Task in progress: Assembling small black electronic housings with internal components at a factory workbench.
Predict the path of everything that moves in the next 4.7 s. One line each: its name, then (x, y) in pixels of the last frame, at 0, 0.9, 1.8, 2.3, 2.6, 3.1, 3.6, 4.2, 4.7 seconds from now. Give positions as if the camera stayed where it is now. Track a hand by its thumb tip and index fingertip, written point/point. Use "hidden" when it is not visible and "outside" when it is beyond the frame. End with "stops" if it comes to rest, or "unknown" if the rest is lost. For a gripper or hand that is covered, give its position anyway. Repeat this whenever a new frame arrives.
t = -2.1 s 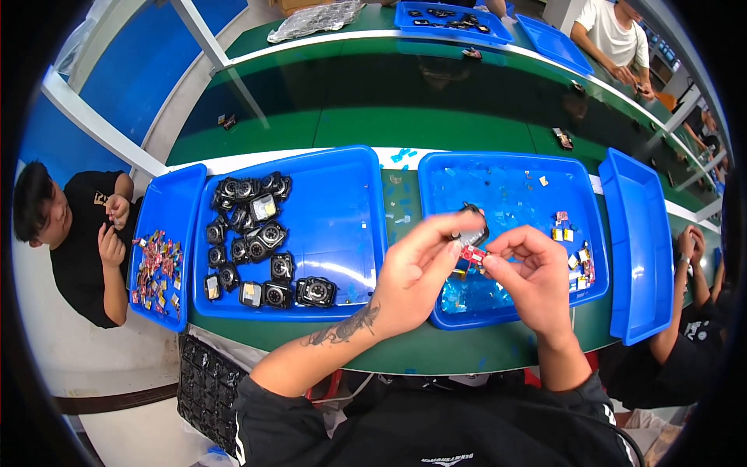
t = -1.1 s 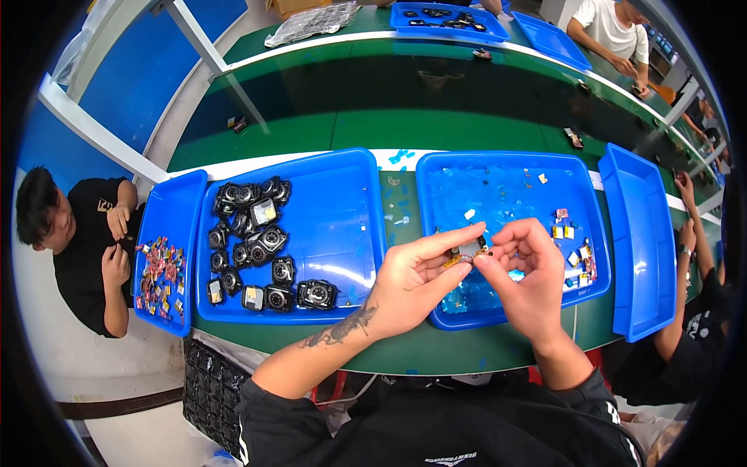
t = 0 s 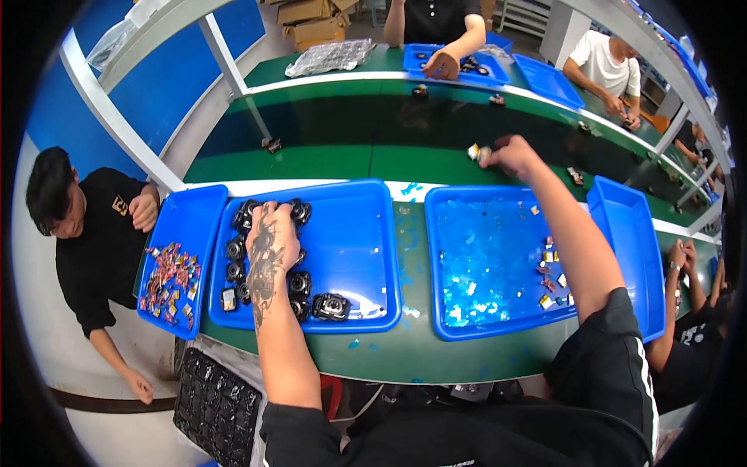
black plastic housing: (484, 155) (514, 162) stops
red circuit board with screen and battery: (477, 153) (511, 158) stops
black plastic housing: hidden (437, 247) (465, 259) (461, 254) (466, 267) (459, 242) (474, 244) (477, 247) (465, 235)
red circuit board with screen and battery: hidden (570, 246) (486, 272) (477, 265) (488, 276) (464, 258) (471, 268) (473, 276) (478, 260)
left hand: (290, 224)/(290, 205) (431, 247)/(435, 229) (478, 293)/(481, 282) (476, 283)/(482, 283) (476, 290)/(485, 278) (452, 255)/(454, 233) (461, 273)/(467, 243) (459, 274)/(466, 245) (446, 263)/(469, 243)
right hand: (484, 164)/(494, 147) (566, 253)/(568, 245) (491, 278)/(497, 272) (494, 279)/(485, 262) (491, 284)/(497, 271) (470, 269)/(470, 260) (473, 268)/(476, 260) (473, 267)/(488, 261) (480, 271)/(489, 258)

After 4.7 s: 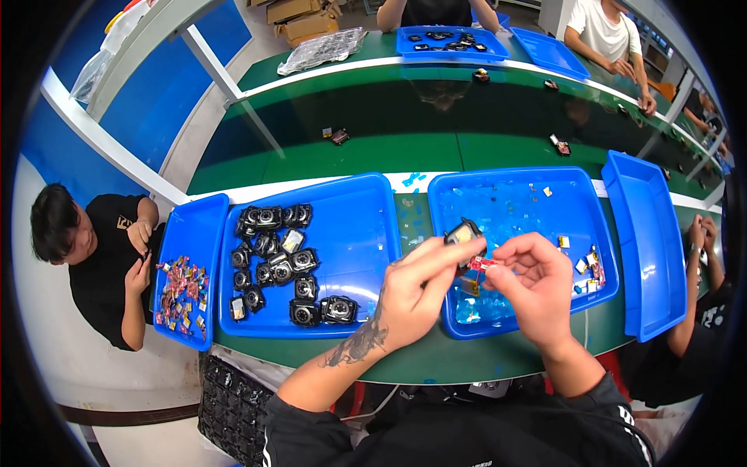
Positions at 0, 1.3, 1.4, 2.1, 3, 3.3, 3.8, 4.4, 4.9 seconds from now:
black plastic housing: (465, 237) (479, 253) (479, 254) (488, 144) (528, 149) stops
red circuit board with screen and battery: (480, 265) (489, 261) (489, 262) (483, 138) (525, 146) stops
black plastic housing: (303, 260) (303, 260) (303, 260) hidden (451, 229) (443, 236) (465, 257) (460, 261) (459, 262)
red circuit board with screen and battery: hidden hidden hidden hidden (566, 249) (555, 253) (494, 287) (491, 287) (487, 277)
left hand: (451, 263)/(474, 239) (473, 278)/(479, 241) (472, 278)/(477, 238) (357, 261)/(351, 228) (448, 220)/(449, 214) (465, 263)/(477, 238) (482, 290)/(496, 275) (484, 289)/(484, 275) (482, 279)/(488, 265)
right hand: (488, 269)/(497, 253) (485, 272)/(500, 246) (486, 269)/(502, 241) (488, 149)/(489, 131) (571, 261)/(570, 249) (557, 249)/(554, 245) (498, 286)/(492, 278) (492, 282)/(491, 278) (496, 272)/(492, 262)

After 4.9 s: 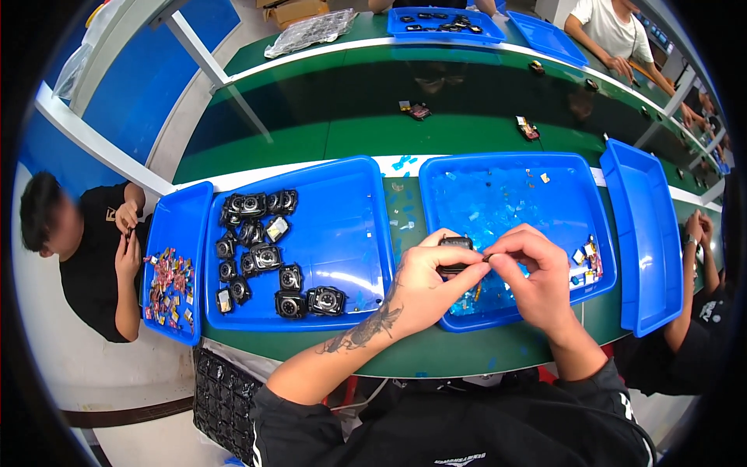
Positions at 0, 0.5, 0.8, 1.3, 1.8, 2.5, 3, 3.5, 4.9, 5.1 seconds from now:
black plastic housing: (455, 251) (444, 255) (453, 263) (487, 246) (490, 245) (499, 250) (484, 238) (481, 261) (488, 247) (486, 248)
red circuit board with screen and battery: (483, 266) (485, 266) (482, 274) (503, 266) (491, 265) (496, 272) (495, 262) (498, 275) (496, 264) (494, 263)
left hand: (479, 268)/(485, 253) (460, 249)/(455, 229) (468, 253)/(476, 231) (486, 260)/(492, 232) (482, 264)/(490, 227) (474, 258)/(481, 225) (467, 260)/(483, 235) (481, 277)/(487, 260) (483, 272)/(492, 241) (481, 273)/(492, 244)
right hand: (493, 261)/(489, 251) (497, 265)/(491, 259) (488, 268)/(483, 259) (503, 254)/(510, 245) (493, 254)/(497, 251) (499, 256)/(520, 241) (490, 276)/(502, 258) (501, 290)/(510, 272) (503, 260)/(512, 249) (499, 262)/(509, 249)

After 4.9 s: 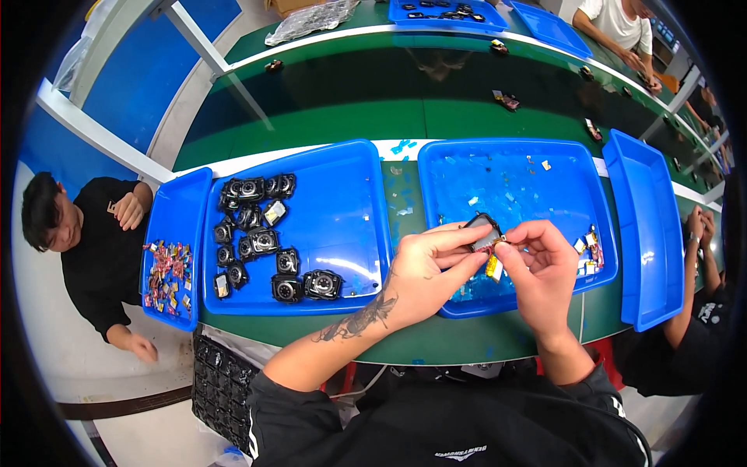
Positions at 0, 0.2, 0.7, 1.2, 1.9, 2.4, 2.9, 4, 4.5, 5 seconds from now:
black plastic housing: (482, 231) (481, 232) (478, 236) (465, 235) (465, 114) (522, 114) (581, 119) stops
red circuit board with screen and battery: (493, 251) (490, 250) (482, 250) (473, 246) (461, 117) (522, 115) (585, 117) stops
black plastic housing: (322, 285) (322, 285) (322, 285) (322, 285) (322, 285) (322, 285) (305, 279) (477, 215) (440, 196) (474, 228)
left hand: (479, 259)/(489, 227) (477, 259)/(488, 230) (477, 258)/(489, 234) (479, 246)/(472, 195) (348, 294)/(345, 292) unknown
right hand: (499, 247)/(509, 236) (495, 249)/(506, 235) (493, 254)/(509, 226) (488, 249)/(495, 212) (485, 113)/(484, 92) (450, 97)/(446, 85) (320, 274)/(319, 250) (484, 198)/(479, 178) (450, 250)/(451, 232) (603, 241)/(605, 230)

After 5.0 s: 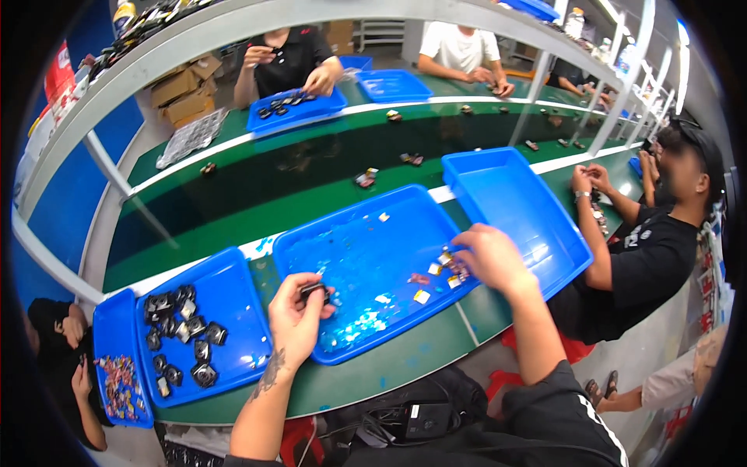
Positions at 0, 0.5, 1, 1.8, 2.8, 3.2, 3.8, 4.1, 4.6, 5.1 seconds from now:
black plastic housing: (313, 293) (300, 297) (313, 282) (306, 283) (318, 290) (323, 297) (329, 294) (308, 296) (321, 290) (306, 284)
red circuit board with screen and battery: (453, 259) (431, 249) (409, 287) (350, 298) (344, 300) (347, 309) (356, 306) (338, 310) (348, 295) (357, 297)
left hand: (317, 292)/(316, 282) (307, 292)/(306, 283) (354, 310)/(346, 280) (338, 291)/(339, 293) (343, 304)/(347, 298) (349, 318)/(347, 307) (354, 311)/(351, 304) (338, 310)/(336, 304) (346, 300)/(355, 296) (316, 288)/(310, 275)
right hand: (457, 254)/(455, 245) (441, 237)/(449, 233) (400, 257)/(397, 256) (355, 298)/(351, 292) (351, 297)/(350, 288) (348, 304)/(352, 298) (360, 304)/(360, 298) (359, 302)/(356, 295) (350, 290)/(344, 283) (356, 289)/(351, 279)

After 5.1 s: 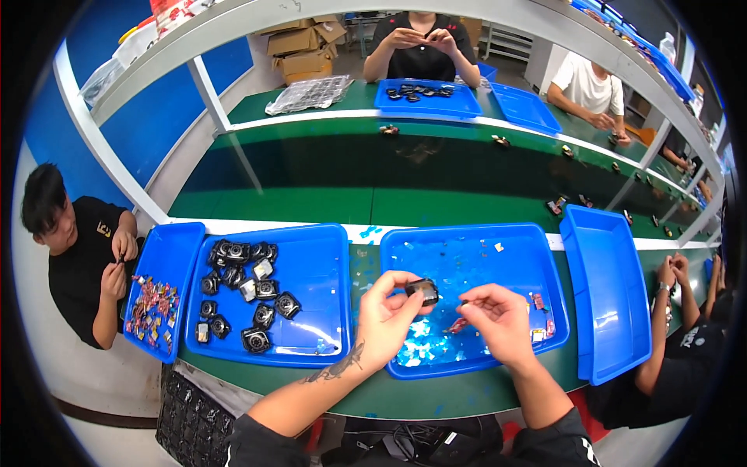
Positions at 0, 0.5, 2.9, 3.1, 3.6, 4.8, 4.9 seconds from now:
black plastic housing: (423, 292) (457, 291) (449, 297) (449, 306) (447, 316) (446, 283) (452, 232)
red circuit board with screen and battery: (461, 319) (453, 317) (459, 322) (461, 329) (465, 325) (451, 293) (457, 244)
left hand: (425, 296)/(423, 281) (446, 310)/(448, 284) (445, 321)/(458, 298) (447, 328)/(460, 309) (452, 331)/(454, 325) (443, 310)/(438, 259) (405, 308)/(407, 267)
right hand: (463, 311)/(462, 299) (458, 307)/(463, 299) (464, 331)/(467, 316) (473, 333)/(473, 322) (468, 328)/(476, 315) (460, 285)/(460, 252) (469, 239)/(469, 210)

